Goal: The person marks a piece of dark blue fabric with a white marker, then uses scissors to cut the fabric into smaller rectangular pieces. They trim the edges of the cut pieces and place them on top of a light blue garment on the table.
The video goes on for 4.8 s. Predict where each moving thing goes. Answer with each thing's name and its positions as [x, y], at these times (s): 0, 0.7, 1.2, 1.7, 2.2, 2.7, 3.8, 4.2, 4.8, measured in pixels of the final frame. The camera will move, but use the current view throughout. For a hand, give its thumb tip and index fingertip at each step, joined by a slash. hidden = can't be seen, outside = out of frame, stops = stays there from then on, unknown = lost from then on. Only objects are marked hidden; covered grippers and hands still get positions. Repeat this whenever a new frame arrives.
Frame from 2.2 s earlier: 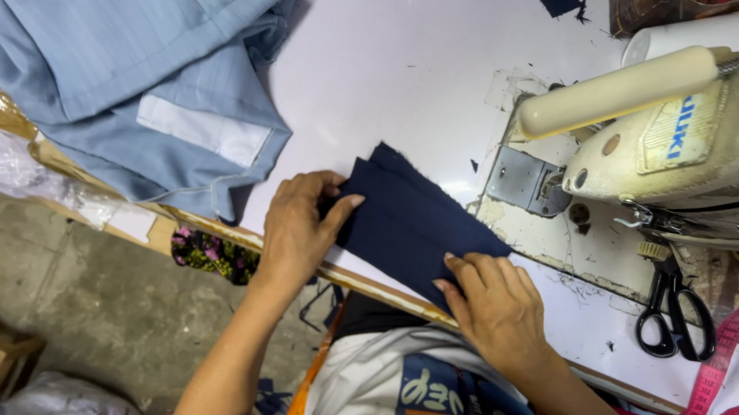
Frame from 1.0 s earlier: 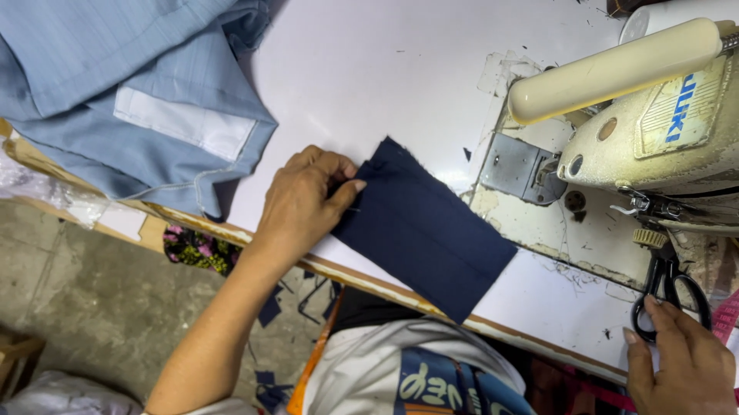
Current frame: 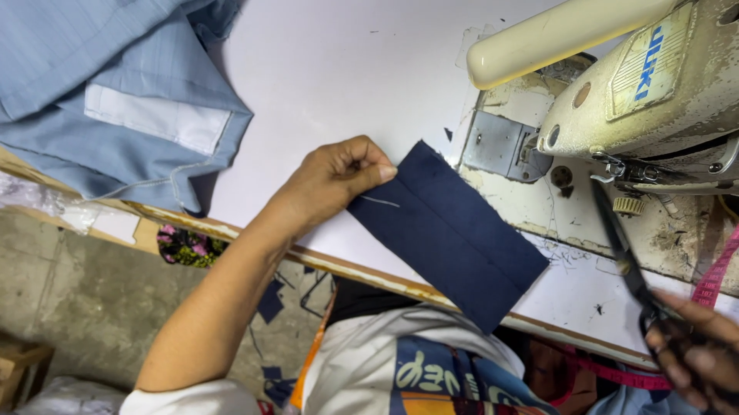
dark blue fabric strip: [450, 235] [449, 244] [442, 228] [376, 37] [410, 57] [415, 53] [421, 53] [414, 46] [414, 77]
black tailor's scissors: [639, 288] [508, 265] [533, 262] [556, 263] [530, 322] [519, 326] [549, 303] [651, 267] [658, 261]
left hand: [393, 171]/[389, 175] [394, 171]/[393, 178] [375, 158]/[375, 162] [359, 136]/[370, 99] [436, 221]/[436, 222] [432, 218]/[438, 220] [453, 244]/[450, 246] [376, 84]/[361, 46] [328, 68]/[321, 52]
right hand: [687, 352]/[661, 292] [527, 333]/[528, 273] [541, 318]/[542, 262] [553, 328]/[570, 266] [575, 387]/[533, 334] [567, 388]/[519, 341] [571, 370]/[559, 320] [646, 317]/[663, 277] [484, 234]/[485, 207]

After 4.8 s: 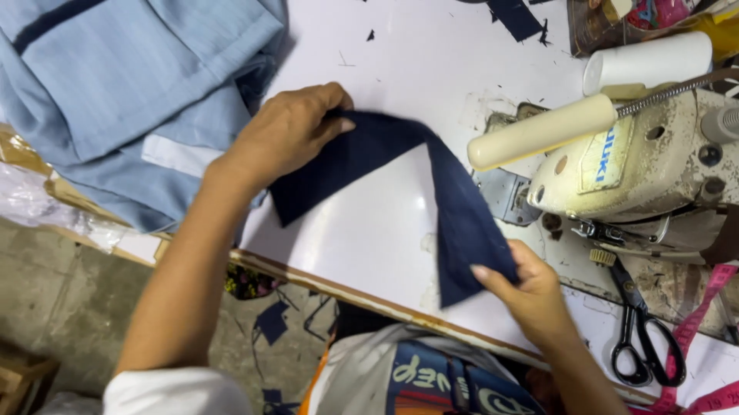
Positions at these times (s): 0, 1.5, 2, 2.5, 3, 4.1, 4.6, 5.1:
dark blue fabric strip: [421, 136] [429, 255] [441, 281] [417, 294] [456, 283] [516, 273] [525, 277] [535, 296]
light blue garment: [133, 92] [133, 92] [133, 92] [133, 92] [214, 76] [239, 100] [269, 83] [290, 128]
left hand: [349, 128]/[344, 115] [414, 224]/[415, 229] [427, 266]/[433, 265] [275, 114]/[240, 76] outside outside [369, 198]/[374, 196] [444, 240]/[466, 197]
right hand: [481, 271]/[482, 246] [489, 265]/[485, 252] [449, 253]/[459, 231] [454, 272]/[455, 269] [506, 283]/[494, 270] [540, 254]/[543, 234] [549, 255]/[548, 237] [551, 251]/[546, 239]

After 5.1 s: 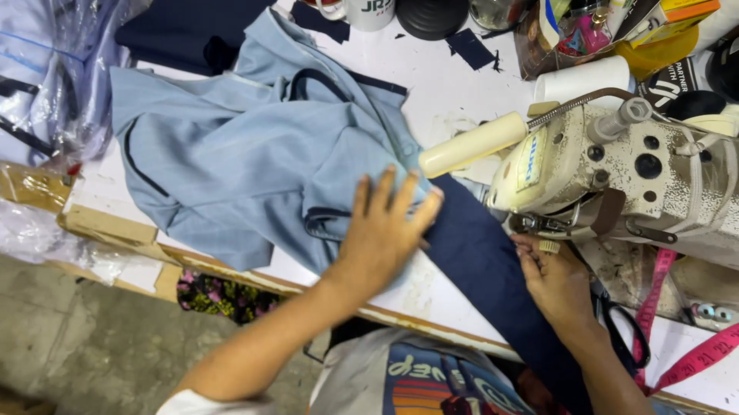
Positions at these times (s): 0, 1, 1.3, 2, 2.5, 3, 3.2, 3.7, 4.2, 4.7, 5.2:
dark blue fabric strip: [510, 294] [520, 272] [520, 272] [520, 272] [496, 287] [483, 296] [473, 313] [469, 345] [420, 323] [425, 312] [406, 303]
light blue garment: [277, 156] [273, 178] [267, 175] [272, 172] [277, 174] [277, 174] [277, 174] [277, 174] [277, 174] [269, 171] [277, 174]
left hand: [421, 246]/[434, 205] [292, 246]/[280, 237] [280, 239]/[269, 229] [386, 273]/[387, 234] [443, 241]/[457, 210] [450, 250]/[474, 212] [459, 274]/[463, 256] [425, 321]/[430, 324] [403, 313]/[406, 293] [407, 286]/[403, 275] [376, 294]/[374, 288]
right hand: [522, 252]/[516, 242] [421, 231]/[417, 200] [406, 224]/[397, 207] [420, 243]/[413, 231] [495, 261]/[503, 250] [492, 299]/[499, 280] [495, 340]/[494, 323] [520, 352]/[501, 360] [436, 305]/[419, 302] [434, 287]/[428, 281] [402, 279]/[399, 272]

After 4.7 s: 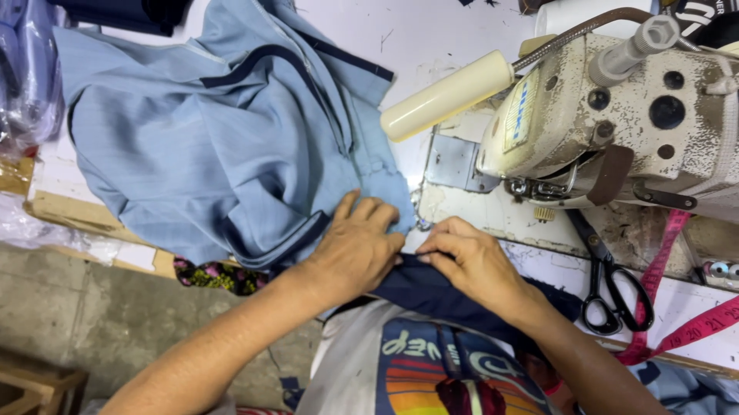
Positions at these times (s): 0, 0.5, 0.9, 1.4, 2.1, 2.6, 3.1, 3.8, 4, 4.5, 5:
dark blue fabric strip: [416, 286] [389, 282] [374, 299] [394, 319] [393, 324] [395, 324] [394, 322] [394, 315] [397, 314] [431, 295] [466, 266]
light blue garment: [237, 141] [239, 145] [229, 143] [235, 152] [236, 161] [238, 163] [237, 163] [241, 162] [244, 160] [253, 150] [295, 136]
left hand: [399, 258]/[394, 247] [359, 271]/[358, 265] [348, 282]/[344, 273] [362, 304]/[348, 300] [376, 307]/[350, 298] [377, 300]/[358, 297] [374, 297]/[375, 290] [386, 285]/[387, 283] [388, 284]/[388, 280] [400, 270]/[400, 269] [395, 259]/[397, 254]
right hand: [427, 258]/[420, 251] [387, 254]/[384, 246] [389, 271]/[394, 264] [416, 292]/[424, 285] [421, 292]/[417, 277] [422, 293]/[416, 277] [421, 290]/[407, 279] [421, 290]/[408, 274] [422, 288]/[409, 273] [442, 262]/[431, 238] outside

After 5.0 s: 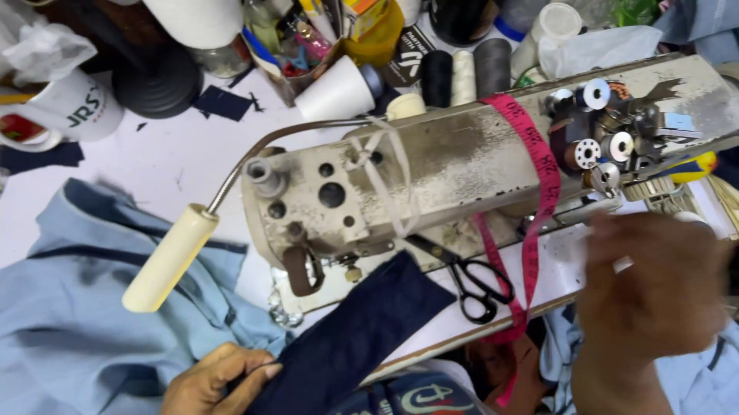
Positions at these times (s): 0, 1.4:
dark blue fabric strip: [329, 346] [313, 370]
light blue garment: [110, 317] [72, 362]
right hand: [599, 240]/[596, 247] [479, 352]/[483, 345]

